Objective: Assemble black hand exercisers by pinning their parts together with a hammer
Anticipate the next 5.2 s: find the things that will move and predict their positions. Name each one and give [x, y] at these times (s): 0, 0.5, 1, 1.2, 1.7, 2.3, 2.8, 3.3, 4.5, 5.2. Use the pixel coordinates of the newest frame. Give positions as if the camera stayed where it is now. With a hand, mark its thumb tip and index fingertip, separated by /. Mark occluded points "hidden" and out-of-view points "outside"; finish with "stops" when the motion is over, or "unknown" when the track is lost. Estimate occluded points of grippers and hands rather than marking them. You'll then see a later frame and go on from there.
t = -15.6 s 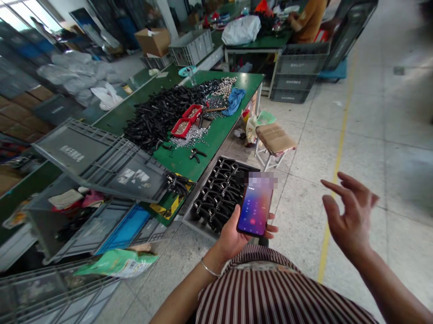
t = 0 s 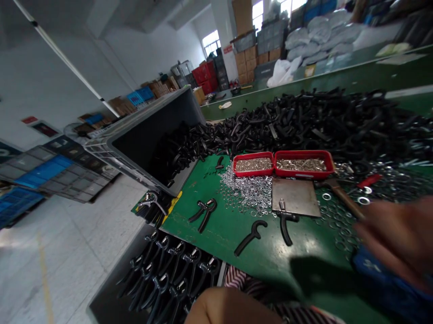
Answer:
black hooked exerciser handle: [250, 237] [250, 235] [266, 204] [276, 203] [281, 209] [292, 201] [288, 198] [294, 210] [282, 193] [282, 193]
black exerciser handle with spring: [284, 224] [283, 225] [292, 215] [296, 210] [303, 217] [306, 213] [304, 210] [303, 213] [294, 203] [294, 203]

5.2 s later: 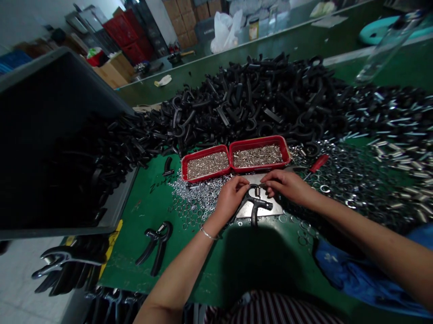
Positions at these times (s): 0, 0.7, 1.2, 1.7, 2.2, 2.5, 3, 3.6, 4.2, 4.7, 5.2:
black hooked exerciser handle: [244, 199] [245, 199] [247, 195] [249, 191] [249, 192] [247, 196] [247, 200] [249, 195] [266, 205] stops
black exerciser handle with spring: [256, 208] [257, 208] [257, 208] [263, 206] [263, 208] [261, 208] [258, 205] [259, 206] [249, 204] stops
wooden-handled hammer: [311, 197] [311, 197] [311, 197] [307, 188] [292, 193] [293, 194] [277, 200] [298, 194] [312, 209] stops
red-handled screwdriver: [317, 165] [317, 165] [317, 165] [317, 165] [317, 165] [317, 165] [317, 165] [317, 165] [320, 157] [323, 151] [277, 179]
left hand: [249, 186]/[249, 185] [246, 191]/[246, 191] [249, 196]/[248, 197] [265, 212]/[258, 198] [259, 213]/[259, 198] [258, 212]/[256, 198] [260, 211]/[243, 188] [259, 210]/[247, 188] [254, 208]/[247, 193] stops
right hand: [265, 183]/[263, 183] [258, 182]/[260, 186] [266, 184]/[266, 180] [308, 195]/[313, 195] [298, 206]/[281, 187] [301, 207]/[284, 188] [295, 215]/[278, 196] [303, 201]/[294, 184] [307, 161]/[319, 158] [319, 160]/[330, 148] [267, 183]/[268, 183]

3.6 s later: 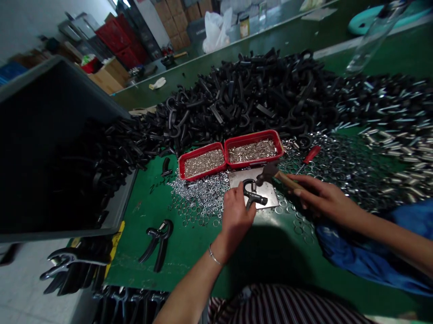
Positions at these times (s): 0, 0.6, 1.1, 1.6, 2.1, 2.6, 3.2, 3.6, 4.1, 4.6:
black hooked exerciser handle: [245, 189] [261, 198] [260, 197] [260, 199] [260, 200] [258, 200] [260, 200] [260, 203] [260, 200] [252, 196]
black exerciser handle with spring: [255, 199] [245, 198] stops
wooden-handled hammer: [290, 184] [303, 197] stops
red-handled screwdriver: [311, 156] [312, 148] [315, 142] [268, 171] [264, 173] [246, 167] [265, 172] [255, 169] [261, 171] [250, 183]
right hand: [296, 191]/[287, 175] [300, 153]/[312, 150] [311, 151]/[322, 139] [259, 175]/[262, 176] [253, 177]/[257, 178] [239, 178]/[244, 182] [255, 178]/[259, 178] [246, 171]/[251, 176] [253, 177]/[255, 178] [245, 187]/[249, 186]

